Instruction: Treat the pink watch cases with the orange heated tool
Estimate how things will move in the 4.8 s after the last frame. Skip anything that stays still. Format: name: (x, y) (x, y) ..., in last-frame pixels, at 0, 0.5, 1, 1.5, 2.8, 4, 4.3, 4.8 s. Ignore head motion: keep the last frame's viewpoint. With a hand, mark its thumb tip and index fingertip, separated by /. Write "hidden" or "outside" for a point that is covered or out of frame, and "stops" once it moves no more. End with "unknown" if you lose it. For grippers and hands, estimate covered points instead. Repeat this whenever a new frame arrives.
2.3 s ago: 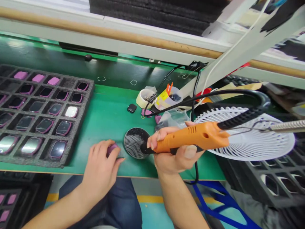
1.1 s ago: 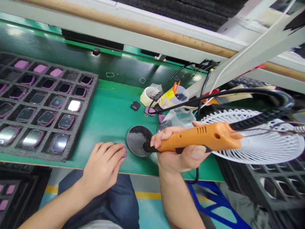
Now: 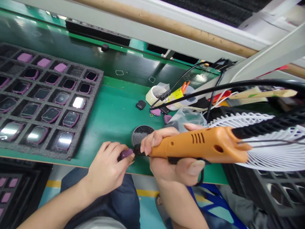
orange electric tool: (193, 145) (186, 148) (215, 143) (206, 140) (200, 152) (193, 152) (189, 151) (219, 150)
right hand: (193, 165)/(188, 128) (182, 170)/(175, 132) (229, 152)/(207, 131) (220, 148)/(203, 126) (220, 181)/(195, 132) (203, 179)/(188, 131) (202, 181)/(184, 132) (233, 166)/(208, 127)

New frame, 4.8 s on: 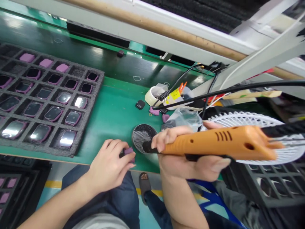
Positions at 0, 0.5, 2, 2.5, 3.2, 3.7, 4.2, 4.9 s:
orange electric tool: (212, 143) (201, 138) (196, 147) (187, 146) (207, 141) (201, 139) (199, 140) (198, 149)
pink watch case: (127, 152) (131, 158) (128, 155) stops
right hand: (223, 156)/(203, 124) (213, 147)/(198, 125) (218, 171)/(193, 130) (197, 168)/(180, 128) (226, 153)/(206, 127) (211, 147)/(196, 125) (215, 153)/(198, 127) (216, 167)/(193, 131)

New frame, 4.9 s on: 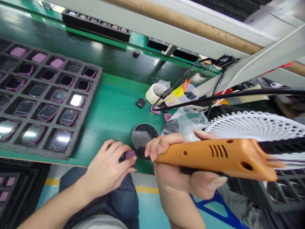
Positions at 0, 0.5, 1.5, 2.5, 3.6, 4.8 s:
orange electric tool: (208, 156) (198, 161) (209, 154) (215, 140) (207, 144) (198, 157)
pink watch case: (128, 156) (128, 155) (68, 63) (73, 68) stops
pink watch case: (57, 63) (57, 63) hidden hidden (126, 154) (125, 156)
left hand: (133, 164)/(134, 160) (133, 164)/(135, 159) (66, 68)/(75, 58) unknown
right hand: (233, 182)/(201, 135) (214, 195)/(189, 137) (232, 181)/(191, 134) (204, 140)/(217, 133) (216, 159)/(197, 132) (202, 185)/(192, 136)

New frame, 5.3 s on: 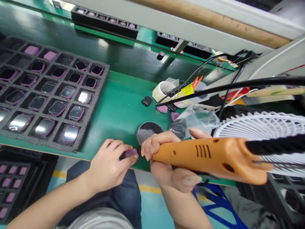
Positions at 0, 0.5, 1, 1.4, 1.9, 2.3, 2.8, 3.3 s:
orange electric tool: (199, 156) (233, 151) (226, 151) (230, 163) (218, 159) (211, 160) (243, 158) (222, 147)
left hand: (130, 158)/(136, 158) (129, 159)/(137, 154) (130, 161)/(138, 156) (135, 164)/(139, 158) (136, 164)/(138, 158) (136, 164)/(138, 159) (135, 165)/(136, 156) (131, 162)/(134, 158)
right hand: (202, 188)/(179, 132) (247, 172)/(214, 135) (248, 187)/(183, 143) (251, 192)/(222, 138) (239, 188)/(202, 134) (230, 198)/(200, 139) (253, 181)/(223, 133) (228, 163)/(213, 128)

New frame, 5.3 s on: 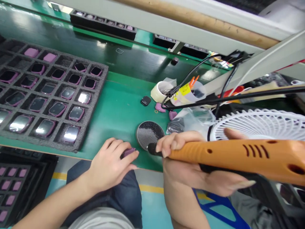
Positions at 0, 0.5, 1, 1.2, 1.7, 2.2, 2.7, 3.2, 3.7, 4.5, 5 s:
orange electric tool: (236, 156) (238, 158) (240, 159) (241, 160) (218, 158) (220, 165) (216, 168) (213, 168) (212, 167) (214, 164) (207, 164)
pink watch case: (128, 153) (130, 154) (130, 155) (131, 155) (131, 155) (133, 157) (132, 157) (132, 157) (132, 157) (132, 155) (132, 154)
left hand: (134, 162)/(137, 154) (134, 165)/(136, 155) (134, 164)/(137, 159) (133, 164)/(137, 159) (133, 163)/(138, 159) (136, 161)/(135, 154) (131, 154)/(133, 155) (131, 153)/(131, 156) (132, 154)/(130, 158) (135, 163)/(136, 161) (135, 162)/(136, 161)

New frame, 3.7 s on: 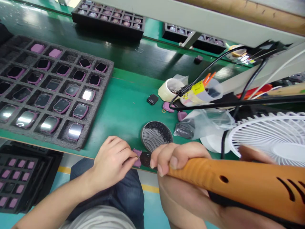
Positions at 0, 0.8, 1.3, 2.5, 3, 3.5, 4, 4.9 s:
orange electric tool: (238, 183) (239, 177) (231, 177) (239, 168) (246, 161) (252, 154) (254, 157) (296, 183)
pink watch case: (136, 158) (136, 155) (136, 155) (69, 56) stops
pink watch case: (55, 53) (55, 53) (55, 53) hidden hidden (52, 47) (126, 148) (142, 155)
left hand: (136, 154)/(134, 158) (139, 164)/(140, 162) (139, 163)/(140, 162) (69, 59)/(75, 52) (71, 56)/(67, 52) (67, 34)/(49, 41) (126, 147)/(129, 146) (140, 161)/(145, 158)

